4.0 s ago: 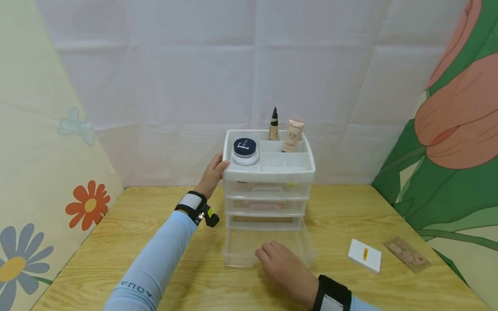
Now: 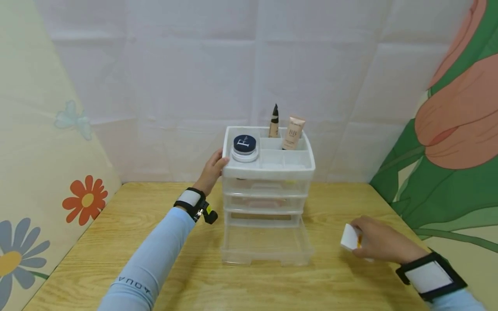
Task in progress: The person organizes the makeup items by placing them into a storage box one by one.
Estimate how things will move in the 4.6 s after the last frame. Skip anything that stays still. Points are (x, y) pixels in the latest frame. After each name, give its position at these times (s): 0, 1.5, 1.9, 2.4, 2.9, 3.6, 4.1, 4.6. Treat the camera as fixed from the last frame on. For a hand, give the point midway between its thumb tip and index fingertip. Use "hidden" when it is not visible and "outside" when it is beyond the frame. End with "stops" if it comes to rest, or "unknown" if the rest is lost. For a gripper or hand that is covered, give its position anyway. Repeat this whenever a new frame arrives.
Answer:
white box with yellow stripe: hidden (284, 223) (268, 224) (253, 230) (245, 237) (240, 241) stops

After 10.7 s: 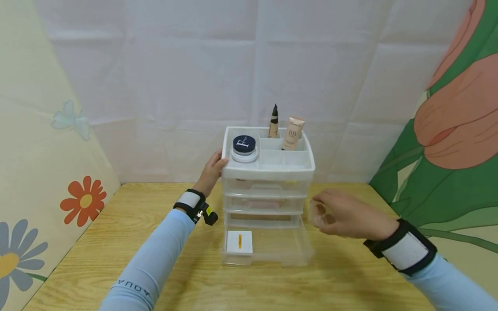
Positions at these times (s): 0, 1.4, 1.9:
brown makeup palette: (321, 214) (279, 231) (279, 240)
right hand: (326, 217) (290, 238) (288, 242)

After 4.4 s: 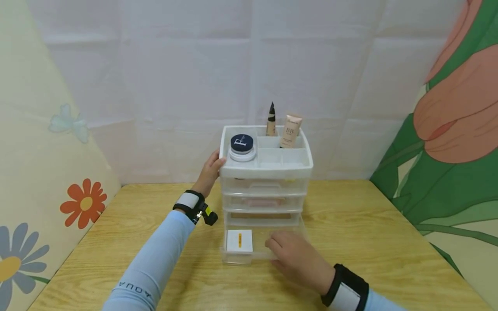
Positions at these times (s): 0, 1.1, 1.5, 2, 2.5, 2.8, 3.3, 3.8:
clear plastic drawer: hidden (266, 243) (266, 238) (264, 231) (263, 225) (263, 221) stops

